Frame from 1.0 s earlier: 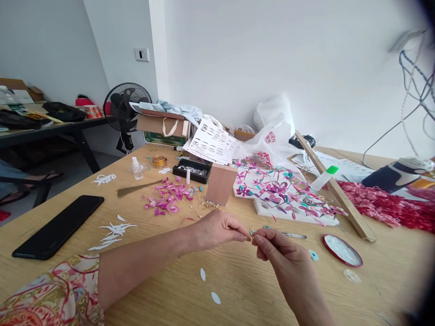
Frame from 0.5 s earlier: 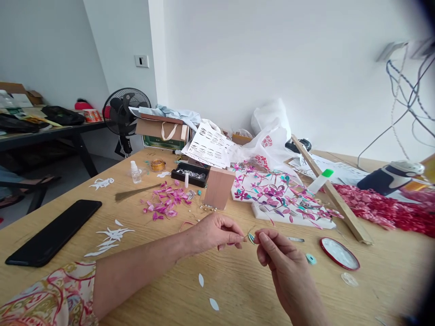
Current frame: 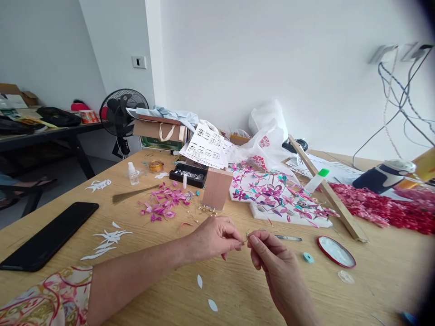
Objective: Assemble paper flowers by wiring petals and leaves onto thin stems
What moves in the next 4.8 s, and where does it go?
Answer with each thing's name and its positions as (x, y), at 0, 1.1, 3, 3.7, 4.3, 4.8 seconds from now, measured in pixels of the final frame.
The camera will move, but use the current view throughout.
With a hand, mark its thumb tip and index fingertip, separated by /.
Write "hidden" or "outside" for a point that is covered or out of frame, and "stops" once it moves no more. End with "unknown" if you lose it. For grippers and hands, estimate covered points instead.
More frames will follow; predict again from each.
thin wire stem: (245, 243) (242, 240) (238, 232) (239, 230) (242, 245) (244, 240)
left hand: (243, 246)/(245, 249) (243, 241)/(245, 249) (239, 233)/(239, 235) (240, 228)/(237, 230) (242, 246)/(241, 246) (238, 240)/(242, 247)
right hand: (251, 236)/(249, 242) (254, 248)/(239, 233) (264, 262)/(257, 252) (263, 264)/(247, 252) (259, 254)/(243, 246) (250, 239)/(249, 247)

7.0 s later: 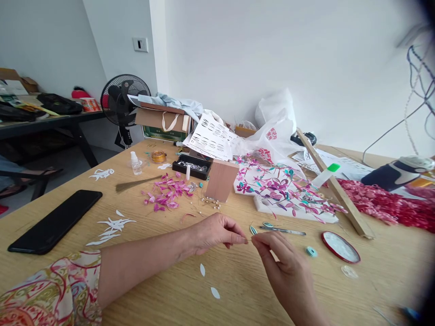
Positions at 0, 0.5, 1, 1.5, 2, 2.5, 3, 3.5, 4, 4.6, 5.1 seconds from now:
left hand: (249, 243)/(247, 243) (247, 236)/(245, 237) (246, 242)/(246, 244) (246, 237)/(244, 238) (244, 237)/(245, 245) (246, 236)/(243, 237) (247, 242)/(245, 244) (245, 236)/(247, 236) (248, 240)/(245, 241) (246, 244)/(247, 248) (245, 234)/(243, 237)
right hand: (256, 242)/(252, 245) (262, 243)/(257, 229) (256, 240)/(255, 250) (260, 245)/(257, 232) (256, 239)/(259, 251) (268, 239)/(261, 228) (258, 241)/(257, 251) (253, 236)/(255, 246) (265, 239)/(259, 231) (256, 243)/(255, 252) (265, 233)/(264, 237)

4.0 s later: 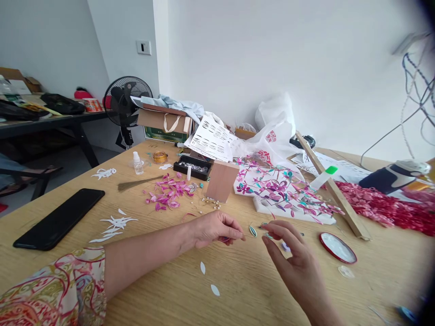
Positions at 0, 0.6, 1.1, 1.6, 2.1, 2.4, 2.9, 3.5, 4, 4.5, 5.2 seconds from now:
thin wire stem: (247, 237) (249, 243) (246, 233) (248, 239) (246, 231) (250, 242) (248, 243) (246, 242) (245, 242) (248, 241) (247, 246)
left hand: (247, 238)/(245, 239) (245, 243)/(246, 246) (245, 233)/(243, 236) (243, 239)/(243, 246) (244, 232)/(244, 237) (248, 243)/(247, 246) (248, 244)/(247, 245) (241, 244)/(242, 252) (244, 242)/(242, 242) (243, 242)/(244, 250) (246, 247)/(244, 246)
right hand: (264, 238)/(258, 230) (255, 241)/(255, 250) (264, 232)/(263, 236) (255, 239)/(257, 250) (271, 237)/(264, 233) (262, 241)/(257, 240) (259, 246)/(251, 246) (252, 244)/(251, 252) (263, 245)/(253, 237) (253, 241)/(254, 252) (256, 246)/(248, 242)

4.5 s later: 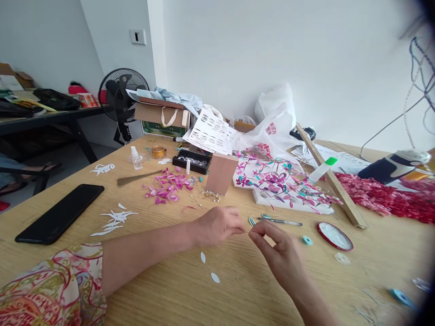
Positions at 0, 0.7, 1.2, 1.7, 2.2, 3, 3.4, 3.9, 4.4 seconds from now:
left hand: (242, 232)/(243, 240) (245, 236)/(243, 236) (240, 228)/(241, 235) (248, 238)/(245, 238) (240, 228)/(241, 235) (241, 232)/(242, 238) (241, 227)/(241, 230) (248, 238)/(246, 239) (239, 224)/(240, 229)
right hand: (251, 231)/(253, 242) (255, 236)/(247, 232) (251, 228)/(255, 241) (256, 235)/(249, 236) (252, 227)/(254, 239) (252, 230)/(257, 241) (263, 226)/(261, 228) (259, 236)/(252, 241) (254, 226)/(253, 232)

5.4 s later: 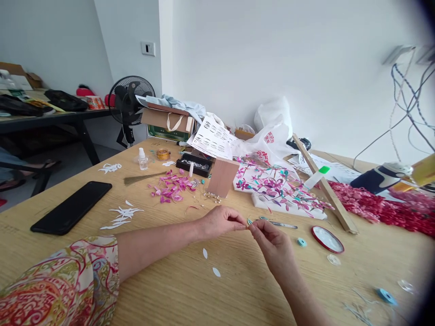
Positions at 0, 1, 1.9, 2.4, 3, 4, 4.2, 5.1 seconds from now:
thin wire stem: (249, 226) (254, 228) (258, 242) (259, 253) (256, 239) (255, 241) (256, 249) (257, 248)
left hand: (248, 227)/(249, 231) (253, 229)/(250, 229) (251, 241)/(254, 249) (259, 256)/(257, 256) (252, 240)/(251, 244) (250, 241)/(249, 245) (256, 250)/(252, 251) (253, 249)/(252, 251)
right hand: (250, 226)/(251, 234) (269, 232)/(267, 230) (260, 241)/(264, 256) (269, 257)/(259, 252) (270, 246)/(270, 250) (271, 247)/(272, 251) (270, 255)/(263, 249) (268, 252)/(264, 246)

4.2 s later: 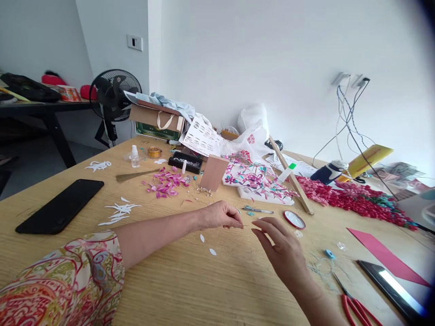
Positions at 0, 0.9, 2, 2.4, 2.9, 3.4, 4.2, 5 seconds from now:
right hand: (256, 230)/(251, 226) (255, 228)/(252, 225) (249, 227)/(245, 228) (252, 225)/(249, 225) (250, 228)/(246, 234) (256, 228)/(251, 222) (249, 229)/(246, 229) (264, 229)/(259, 233)

